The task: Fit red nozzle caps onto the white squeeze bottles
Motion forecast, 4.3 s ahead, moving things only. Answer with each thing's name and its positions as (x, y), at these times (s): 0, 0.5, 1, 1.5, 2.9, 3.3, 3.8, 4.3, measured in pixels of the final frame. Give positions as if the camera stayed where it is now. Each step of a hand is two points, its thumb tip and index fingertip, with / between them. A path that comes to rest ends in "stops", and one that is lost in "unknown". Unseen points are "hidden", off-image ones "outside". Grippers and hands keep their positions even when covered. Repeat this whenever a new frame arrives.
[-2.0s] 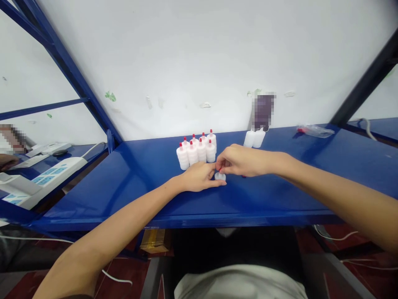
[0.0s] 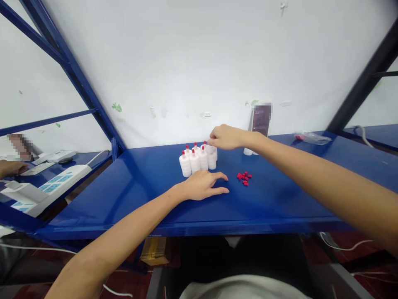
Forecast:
stack of white nozzle caps: (248, 152) (248, 152) (249, 148) (227, 167) (228, 183) (229, 184) stops
white nozzle cap: hidden hidden hidden (227, 160) (228, 177) (229, 177) (230, 178) (231, 162)
small red tip cap: hidden hidden hidden hidden (245, 173) (233, 163) (244, 169) (255, 174)
left hand: (230, 192)/(228, 181) (230, 191)/(228, 182) (230, 190)/(228, 182) (224, 184)/(223, 182) (230, 187)/(229, 174) (236, 184)/(230, 180) (239, 194)/(232, 187) (239, 195)/(230, 186)
right hand: (211, 142)/(220, 146) (212, 140)/(220, 145) (246, 144)/(244, 140) (232, 155)/(230, 151) (248, 173)/(246, 174) (236, 167)/(235, 168) (231, 175)/(238, 181) (231, 155)/(240, 163)

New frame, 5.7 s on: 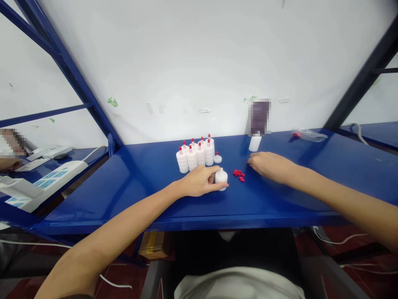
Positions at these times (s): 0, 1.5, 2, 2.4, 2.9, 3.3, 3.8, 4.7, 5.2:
white nozzle cap: (221, 175) (220, 151) (217, 155) stops
white nozzle cap: hidden (221, 175) (222, 176) (222, 175) (222, 175) (221, 175) (221, 175) (225, 146) (216, 151)
right hand: (253, 164)/(254, 169) (220, 144)/(225, 149) (236, 162)/(238, 165) (244, 172)/(248, 175) (225, 167)/(226, 171) (223, 170)/(227, 175) (222, 171)/(226, 177) (226, 142)/(229, 149) (216, 145)/(220, 151)

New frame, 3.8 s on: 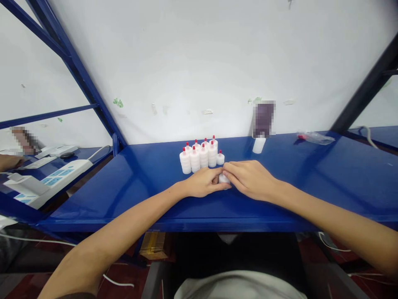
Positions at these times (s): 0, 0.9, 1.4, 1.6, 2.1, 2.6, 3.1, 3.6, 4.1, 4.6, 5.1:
white nozzle cap: (224, 177) (229, 148) (219, 152) stops
white nozzle cap: hidden (224, 178) (223, 179) (224, 178) (223, 179) (223, 179) (224, 180) (222, 139) (220, 149) stops
small red tip cap: hidden hidden hidden hidden (240, 171) (225, 169) (224, 149) (224, 133) (220, 143) stops
small red tip cap: hidden hidden hidden hidden hidden hidden hidden hidden hidden (237, 173) (222, 173)
right hand: (225, 173)/(229, 179) (230, 143)/(233, 151) (219, 147)/(223, 152) (229, 155)/(232, 159) (248, 173)/(240, 173) (226, 173)/(222, 174) (225, 177)/(224, 183) (223, 133)/(226, 138) (221, 144)/(230, 152) (238, 172)/(236, 175) (224, 175)/(222, 180)

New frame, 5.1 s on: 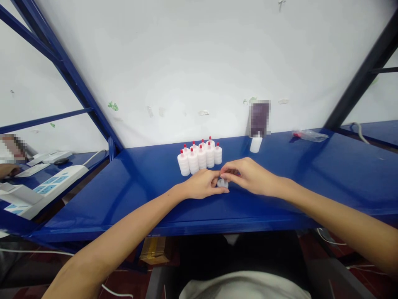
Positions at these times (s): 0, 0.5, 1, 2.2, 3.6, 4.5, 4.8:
stack of white nozzle caps: (222, 184) (223, 184) (224, 184) (219, 146) stops
stack of white nozzle caps: (256, 144) (256, 144) (256, 144) (256, 144) (223, 174) (222, 175) (221, 178)
small red tip cap: (221, 174) hidden hidden (219, 140) stops
left hand: (231, 193)/(221, 188) (232, 194)/(217, 189) (233, 196)/(223, 186) (231, 188)/(230, 184) (228, 183)/(225, 177) (232, 194)/(228, 185) (233, 194)/(228, 187)
right hand: (224, 176)/(221, 181) (224, 180)/(225, 184) (225, 177)/(228, 181) (242, 124)/(245, 121) (237, 167)/(236, 167) (224, 170)/(232, 174) (225, 173)/(231, 178)

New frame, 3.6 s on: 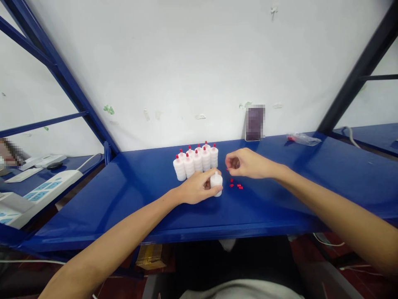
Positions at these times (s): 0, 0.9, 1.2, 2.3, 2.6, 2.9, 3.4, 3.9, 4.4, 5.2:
white nozzle cap: (216, 178) (220, 179) (219, 180) (219, 160) stops
white nozzle cap: hidden hidden hidden (219, 183) (219, 183) (219, 183) (218, 184) (218, 186) (219, 186) (220, 152)
small red tip cap: hidden hidden hidden (232, 180) (231, 177) (220, 170) (219, 172) (217, 176) hidden hidden
left hand: (223, 188)/(221, 182) (227, 200)/(223, 190) (228, 200)/(223, 192) (229, 200)/(223, 190) (229, 200)/(223, 189) (229, 200)/(220, 192) (229, 201)/(219, 192) (228, 203)/(220, 195) (228, 203)/(219, 196) (228, 202)/(225, 191)
right hand: (232, 172)/(232, 172) (219, 177)/(226, 180) (220, 179)/(226, 183) (235, 175)/(233, 175) (232, 179)/(231, 181) (223, 176)/(221, 173) (219, 176)/(222, 178) (218, 183)/(221, 184) (214, 182)/(226, 187) (219, 146)/(222, 150)

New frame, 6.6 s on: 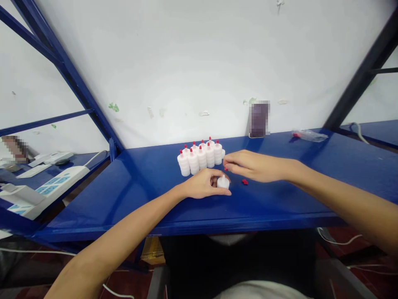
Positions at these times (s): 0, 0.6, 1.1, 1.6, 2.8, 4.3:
stack of white nozzle caps: (223, 183) (223, 183) (219, 175) (219, 175) (222, 181) (222, 182)
white nozzle cap: (223, 181) (223, 180) (218, 170) (218, 170) (222, 178) (222, 144)
small red tip cap: (226, 169) (211, 182) (198, 193) hidden hidden hidden
left hand: (234, 195)/(230, 186) (234, 196)/(229, 186) (228, 179)/(227, 175) (228, 179)/(226, 174) (233, 193)/(225, 185) (232, 193)/(229, 181)
right hand: (226, 170)/(237, 177) (226, 166)/(234, 172) (225, 194)/(231, 196) (202, 199)/(204, 200) (222, 173)/(229, 177) (217, 137)/(226, 143)

